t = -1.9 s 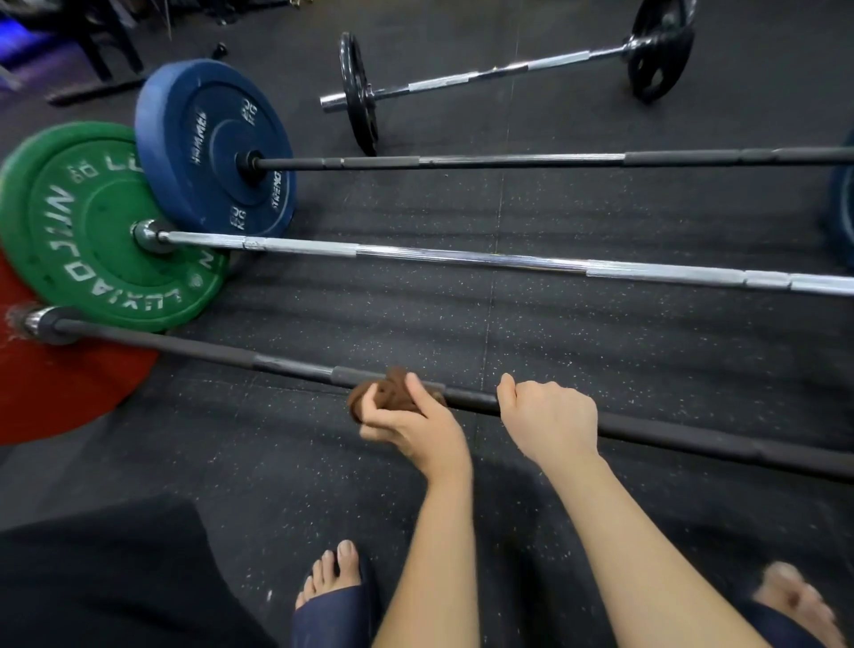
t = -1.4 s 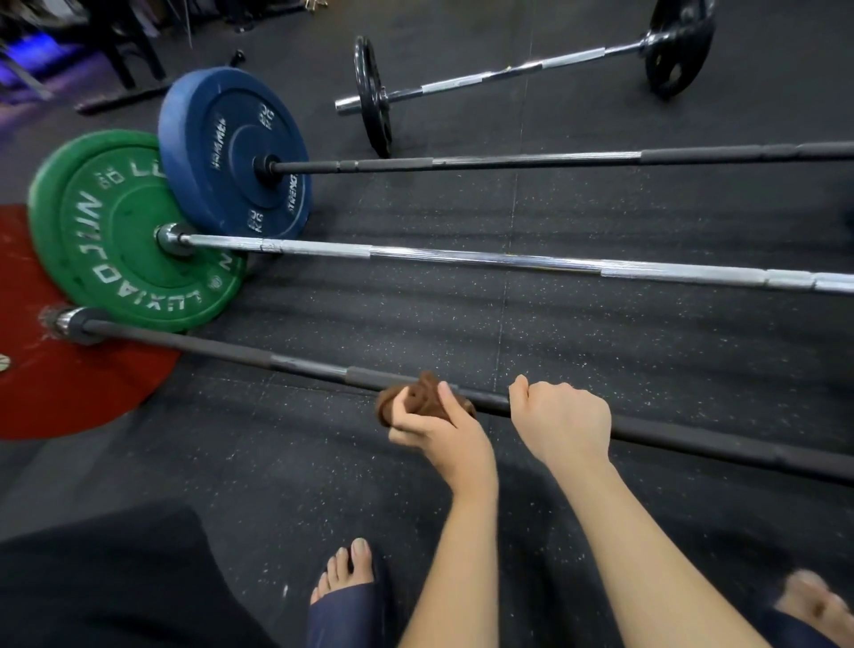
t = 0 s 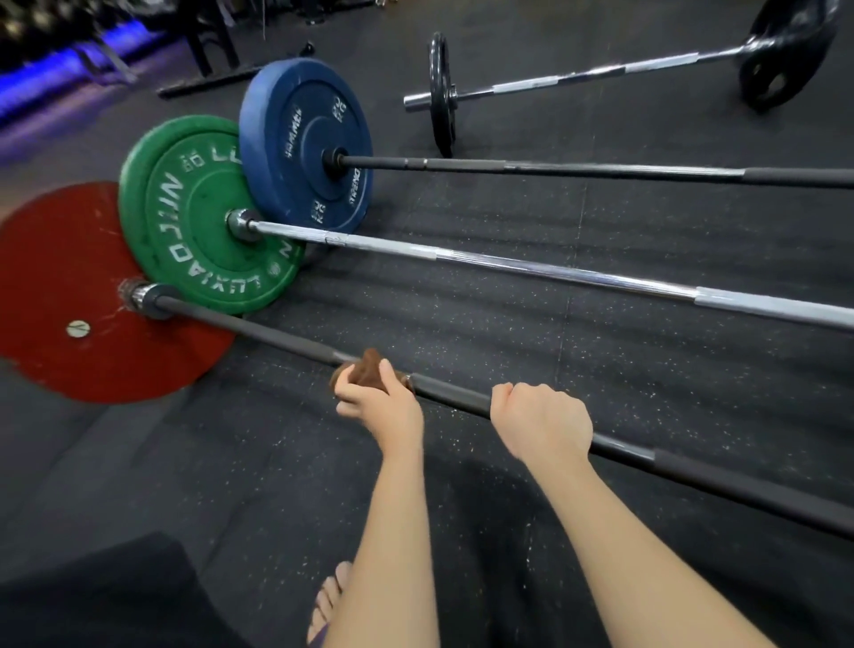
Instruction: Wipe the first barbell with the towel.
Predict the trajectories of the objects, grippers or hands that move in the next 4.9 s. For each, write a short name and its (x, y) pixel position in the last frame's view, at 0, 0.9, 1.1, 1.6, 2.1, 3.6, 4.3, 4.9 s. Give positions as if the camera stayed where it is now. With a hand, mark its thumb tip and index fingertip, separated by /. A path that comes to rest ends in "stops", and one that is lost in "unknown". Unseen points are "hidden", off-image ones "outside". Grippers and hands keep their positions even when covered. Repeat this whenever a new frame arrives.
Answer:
brown towel: (367, 374) (361, 373) (360, 371) (328, 355) (367, 374) (294, 350) (242, 327) (267, 335)
left hand: (384, 361)/(353, 368) (374, 361)/(345, 370) (373, 359)/(345, 369) (345, 342)/(316, 354) (380, 367)/(351, 369) (305, 340)/(282, 351) (254, 321)/(232, 332) (280, 328)/(253, 339)
right hand: (539, 412)/(522, 407) (454, 343)/(473, 361) (433, 361)/(445, 380) (449, 375)/(437, 375) (447, 377)/(437, 376) (418, 361)/(437, 383) (352, 350)/(389, 377) (354, 346)/(388, 370)

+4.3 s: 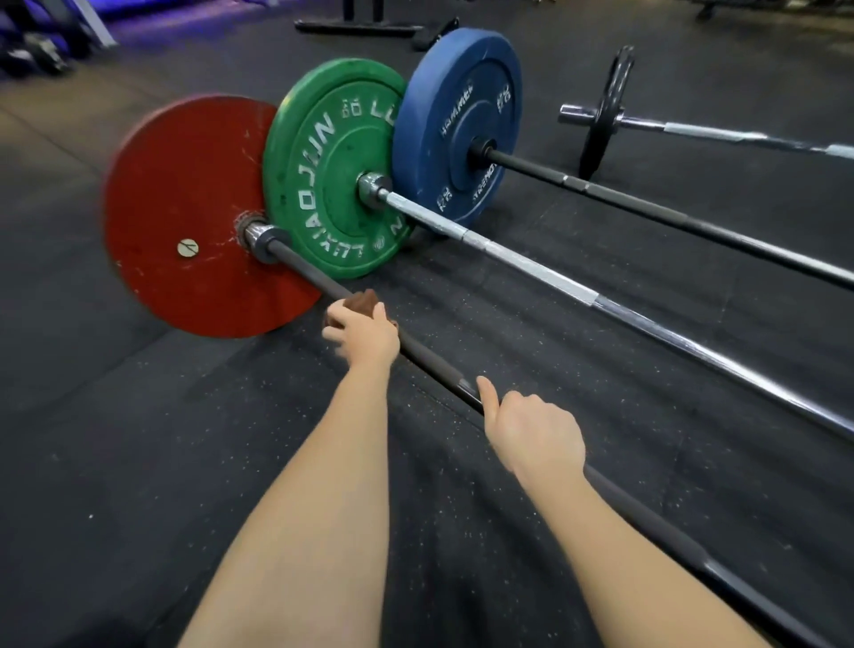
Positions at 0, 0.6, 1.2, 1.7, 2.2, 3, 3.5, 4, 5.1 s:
brown towel: (360, 307) (385, 326) (383, 333) (333, 293) (343, 301) (321, 278) (309, 273) (284, 252) (273, 245)
left hand: (377, 306)/(347, 309) (402, 324)/(369, 325) (394, 325)/(369, 327) (342, 288)/(322, 290) (354, 295)/(332, 297) (332, 278)/(309, 278) (319, 266)/(295, 272) (296, 250)/(274, 258) (283, 241)/(257, 252)
right hand: (488, 385)/(519, 431) (493, 382)/(516, 419) (435, 323)/(457, 370) (415, 325)/(432, 367) (412, 325)/(432, 369) (412, 328)/(434, 367) (412, 326)/(433, 364) (412, 327)/(434, 361) (420, 333)/(427, 345)

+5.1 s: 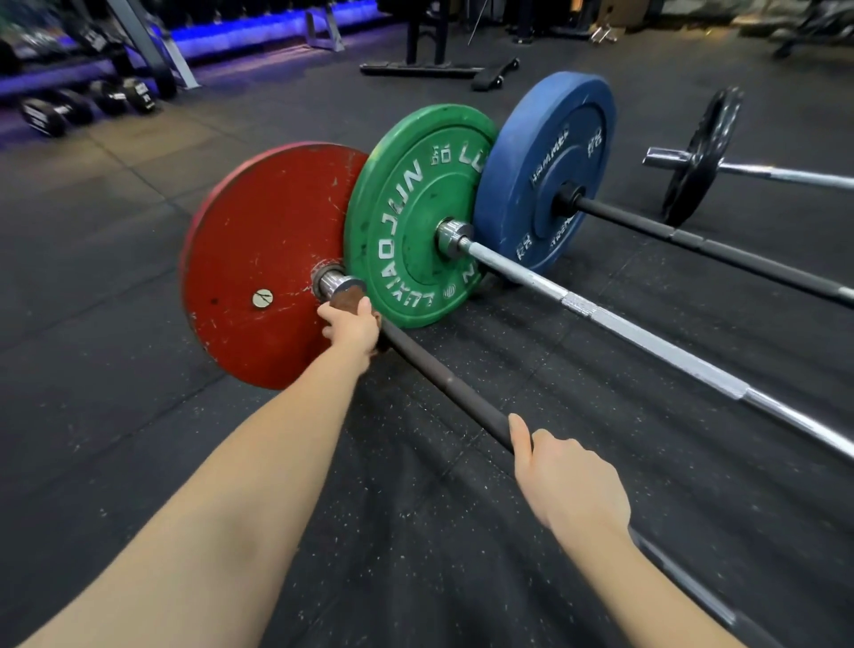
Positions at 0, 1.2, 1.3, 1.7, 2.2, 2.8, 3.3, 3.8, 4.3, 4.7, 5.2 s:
brown towel: (351, 301) (395, 326) (397, 322) (395, 318) (395, 327) (409, 332) (411, 338) (421, 333) (422, 343) (427, 336) (443, 354)
left hand: (363, 298)/(333, 306) (413, 306)/(399, 319) (420, 306)/(392, 317) (404, 307)/(399, 300) (418, 302)/(399, 315) (424, 296)/(400, 316) (439, 318)/(407, 319) (437, 338)/(420, 318) (441, 339)/(428, 323) (442, 328)/(430, 316) (457, 346)/(453, 344)
right hand: (530, 426)/(530, 435) (518, 419)/(538, 463) (516, 418)/(537, 463) (517, 419)/(537, 462) (516, 419)/(535, 462) (516, 421)/(538, 462) (513, 421)/(534, 462) (518, 418)/(541, 458) stops

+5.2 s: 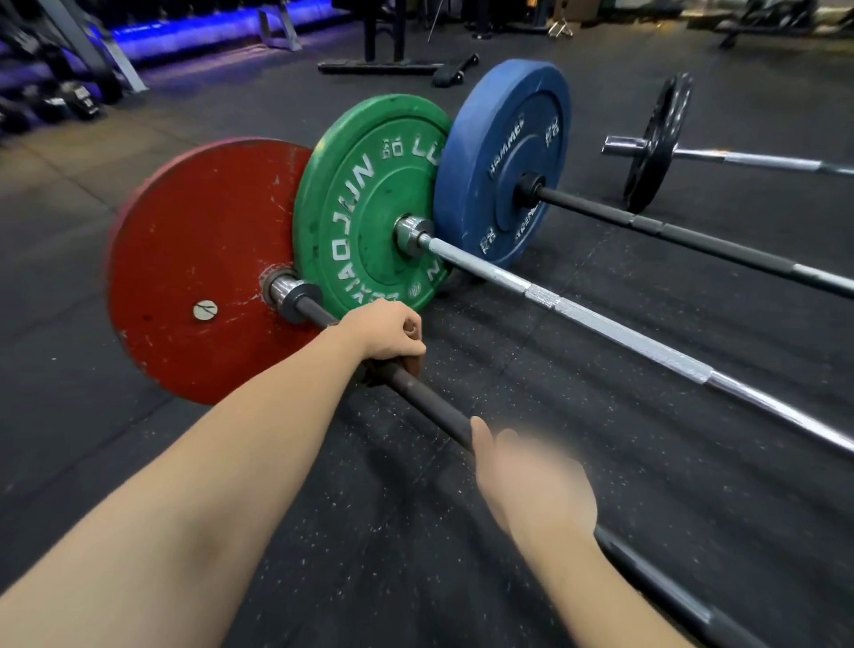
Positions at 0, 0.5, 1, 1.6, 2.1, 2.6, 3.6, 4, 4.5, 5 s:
brown towel: (404, 358) (413, 378) (415, 355) (458, 397) (439, 376) (473, 398) (502, 421) (462, 406) (491, 450) (475, 427)
left hand: (419, 348)/(414, 347) (437, 357)/(415, 358) (429, 329)/(421, 331) (485, 373)/(461, 380) (457, 349)/(429, 357) (487, 371)/(462, 380) (524, 435)/(505, 409) (487, 406)/(475, 387) (539, 453)/(519, 433) (524, 421)/(494, 402)
right hand: (480, 425)/(504, 460) (480, 423)/(506, 460) (480, 422)/(508, 460) (478, 423)/(503, 460) (478, 424)/(502, 457) (510, 491)/(544, 477) (612, 554)/(603, 534) (609, 551)/(608, 537) (599, 545)/(603, 528) (596, 546)/(608, 529)

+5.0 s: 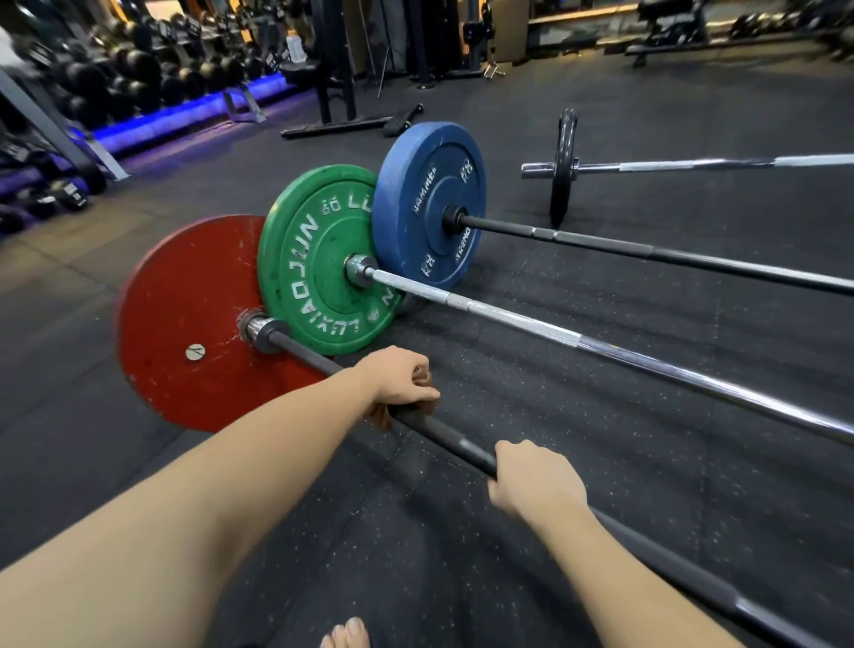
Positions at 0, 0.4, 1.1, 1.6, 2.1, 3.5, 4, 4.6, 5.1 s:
brown towel: (404, 405) (421, 412) (427, 423) (470, 428) (502, 454) (496, 462) (484, 457) (529, 487) (594, 514)
left hand: (439, 394)/(418, 384) (448, 406)/(441, 393) (461, 409)/(443, 402) (488, 417)/(468, 410) (524, 447)/(506, 439) (531, 445)/(509, 434) (521, 434)/(498, 425) (571, 457)/(543, 448) (637, 489)/(603, 482)
right hand: (491, 471)/(504, 461) (490, 469)/(503, 463) (494, 467)/(503, 461) (496, 501)/(520, 466) (581, 522)/(595, 521) (586, 523)/(597, 526) (586, 525)/(600, 528) (679, 590)/(723, 593) (684, 584)/(722, 590)

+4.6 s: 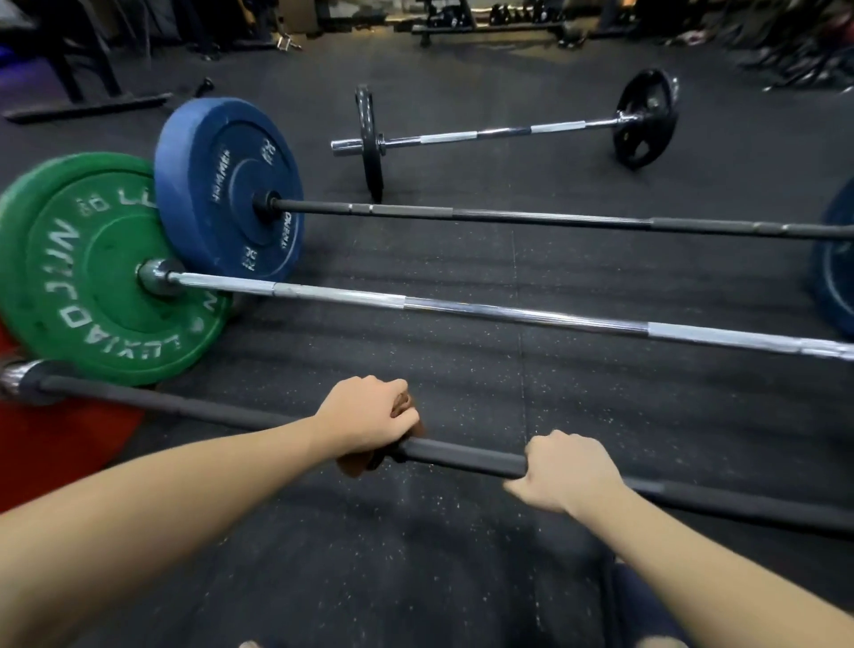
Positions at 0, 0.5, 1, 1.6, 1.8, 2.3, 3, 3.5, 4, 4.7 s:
brown towel: (383, 444) (437, 445) (432, 441) (455, 451) (460, 453) (458, 452) (563, 456) (530, 449) (536, 467) (662, 479)
left hand: (412, 404)/(389, 405) (465, 412)/(439, 416) (470, 414)/(444, 414) (495, 418)/(472, 415) (501, 416)/(477, 412) (495, 415)/(471, 415) (596, 436)/(565, 434) (542, 427)/(511, 424) (585, 436)/(557, 429) (701, 455)/(667, 452)
right hand: (507, 477)/(536, 466) (509, 470)/(534, 464) (508, 469)/(536, 466) (510, 472)/(534, 466) (511, 474)/(535, 467) (502, 479)/(530, 458) (608, 487)/(624, 482) (608, 490)/(628, 486) (602, 511)/(628, 477) (677, 516)/(746, 513)

